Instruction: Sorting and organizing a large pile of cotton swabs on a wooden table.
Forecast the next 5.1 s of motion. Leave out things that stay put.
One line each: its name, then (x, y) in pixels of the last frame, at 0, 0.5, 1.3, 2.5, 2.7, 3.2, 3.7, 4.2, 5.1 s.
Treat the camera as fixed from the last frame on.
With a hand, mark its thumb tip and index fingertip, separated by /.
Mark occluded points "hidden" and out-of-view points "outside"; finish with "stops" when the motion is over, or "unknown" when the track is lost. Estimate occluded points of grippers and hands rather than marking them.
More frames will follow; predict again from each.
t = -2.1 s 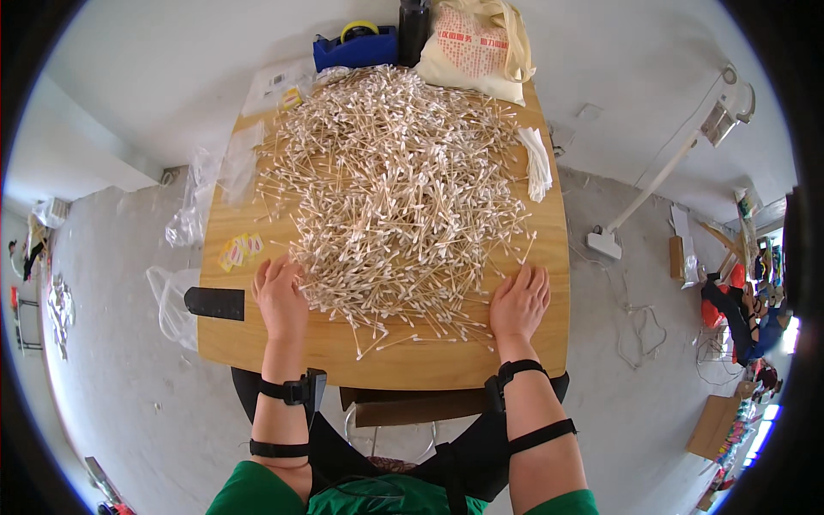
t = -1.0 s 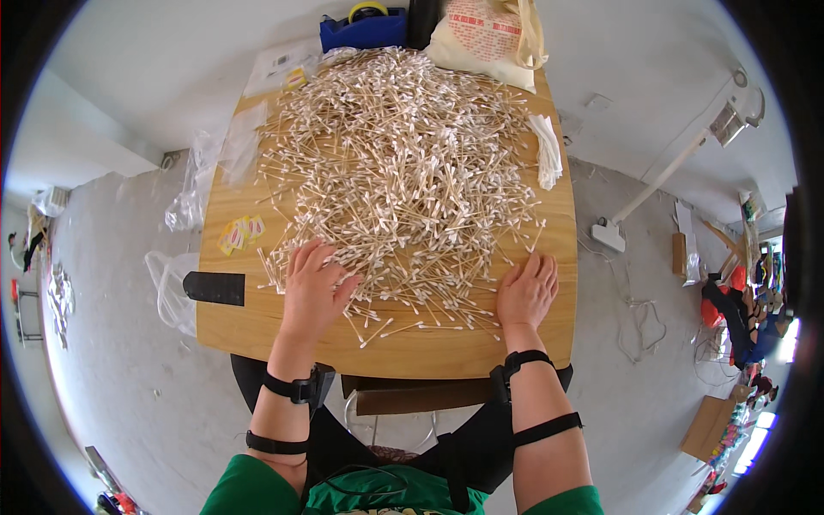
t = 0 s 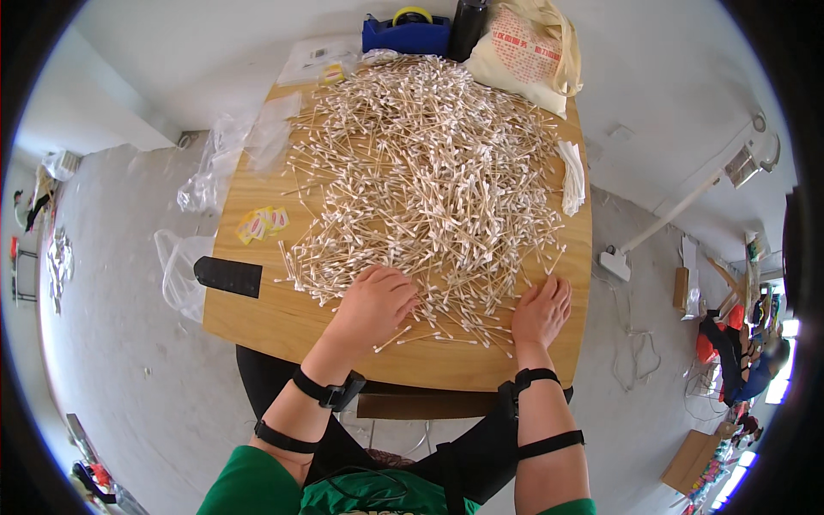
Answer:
left hand: (414, 300)/(413, 289) (345, 276)/(349, 262) (360, 295)/(345, 246) (306, 311)/(305, 300) (313, 320)/(313, 310) (379, 361)/(380, 356) (438, 369)/(439, 360) (339, 343)/(309, 304) (294, 261)/(268, 246)
right hand: (534, 289)/(553, 275) (536, 290)/(554, 276) (536, 287)/(553, 275) (539, 283)/(554, 273) (540, 285)/(554, 274) (540, 282)/(557, 271) (542, 280)/(557, 270) (538, 302)/(554, 293) (505, 305)/(508, 297)

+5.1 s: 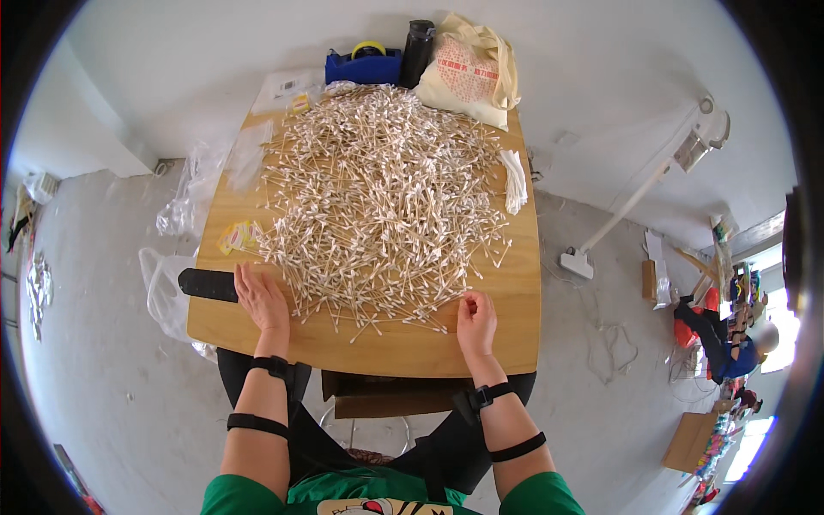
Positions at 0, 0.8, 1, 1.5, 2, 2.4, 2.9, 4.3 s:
left hand: (269, 272)/(246, 258) (300, 259)/(279, 240) stops
right hand: (462, 300)/(464, 293) (392, 180)/(412, 134) (389, 172)/(409, 127) (405, 165)/(414, 121) (428, 138)/(448, 106) (422, 142)/(424, 115) (393, 165)/(398, 164) (388, 410)/(387, 407)

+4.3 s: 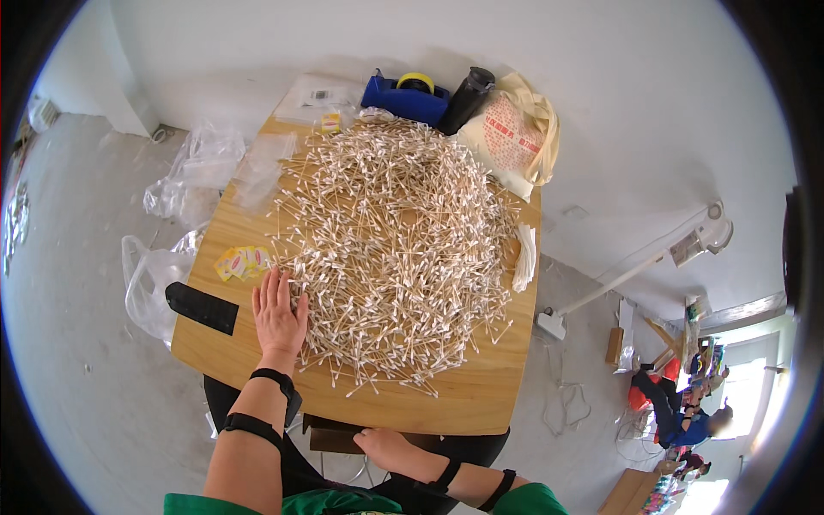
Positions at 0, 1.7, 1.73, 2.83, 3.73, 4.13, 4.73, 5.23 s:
right hand: (365, 449)/(365, 446) (385, 282)/(388, 275) (384, 289)/(385, 281) (380, 318)/(379, 317) (408, 267)/(411, 266) (399, 242)/(394, 228) (419, 245)/(416, 230) (421, 228)/(418, 208)

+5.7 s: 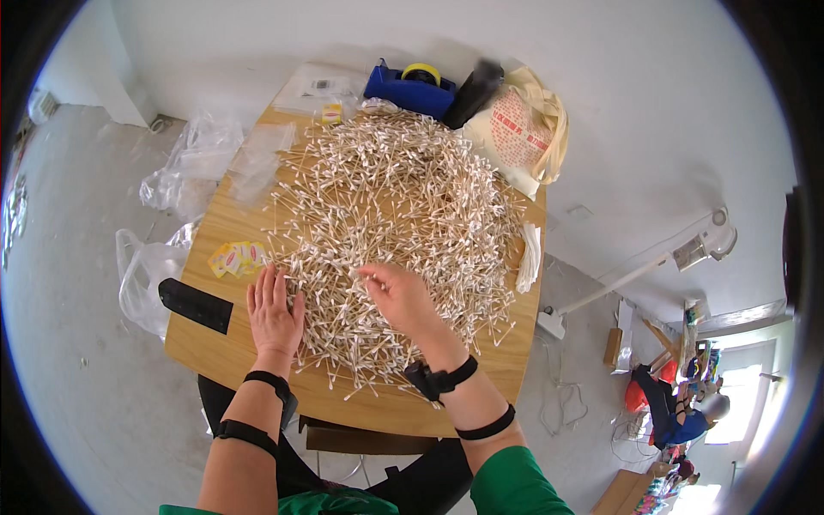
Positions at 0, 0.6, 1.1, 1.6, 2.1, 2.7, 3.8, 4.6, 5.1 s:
right hand: (370, 281)/(364, 269) (431, 282)/(431, 271) (396, 286)/(382, 270) (443, 237)/(452, 223) (412, 254)/(421, 236) (372, 334)/(366, 322) (459, 243)/(469, 229) (464, 272)/(479, 255) (513, 339)/(529, 330)

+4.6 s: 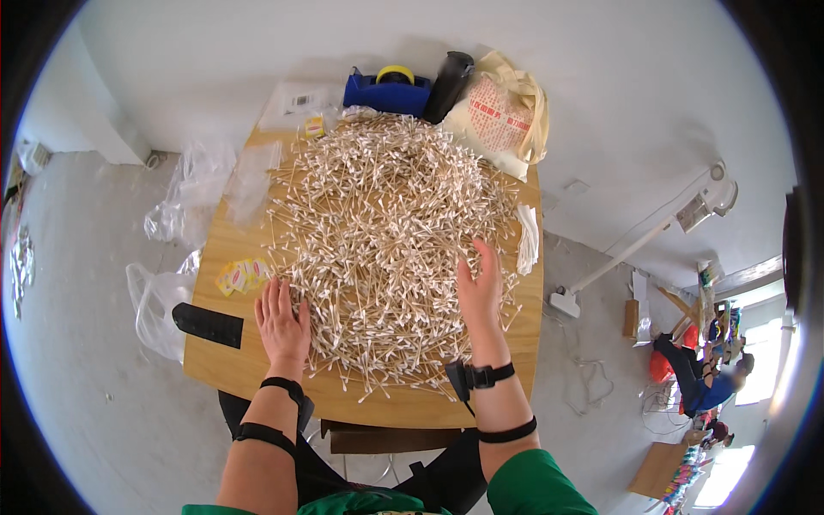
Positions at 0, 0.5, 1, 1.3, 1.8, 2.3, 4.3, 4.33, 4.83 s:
left hand: (303, 302)/(284, 281) (301, 300)/(283, 280) (297, 300)/(280, 280) (296, 299)/(280, 278) (278, 302)/(263, 282) (427, 207)/(415, 174) (425, 203)/(433, 203) (422, 203)/(429, 202) (423, 195)/(422, 192)
right hand: (463, 261)/(475, 243) (524, 322)/(540, 312) (488, 307)/(492, 294) (511, 301)/(527, 291) (499, 287)/(523, 285) (493, 284)/(519, 280) stops

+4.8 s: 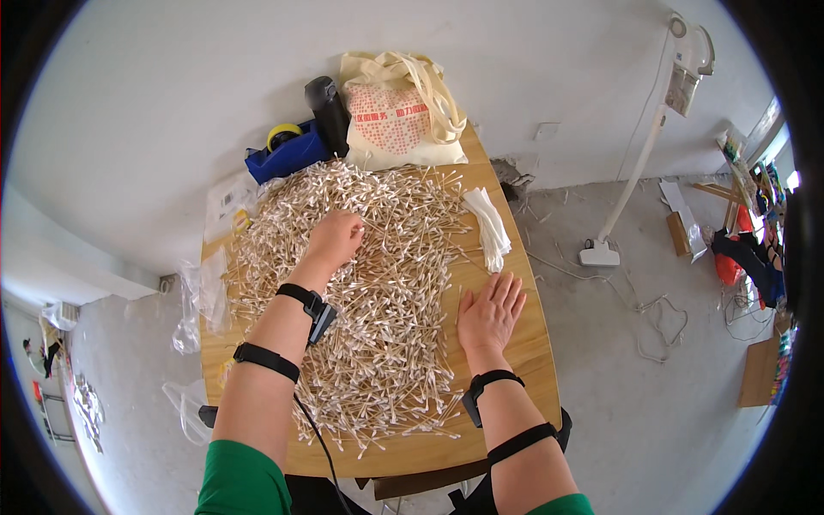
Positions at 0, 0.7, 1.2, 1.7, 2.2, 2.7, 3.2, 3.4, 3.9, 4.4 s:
left hand: (359, 234)/(358, 231) (296, 226)/(296, 228) (351, 368)/(351, 369) (418, 466)/(419, 459) (417, 482)/(419, 474) (319, 269)/(308, 255) (339, 227)/(333, 229) (289, 268)/(297, 271) (411, 489)/(410, 485) (414, 460)/(416, 452)

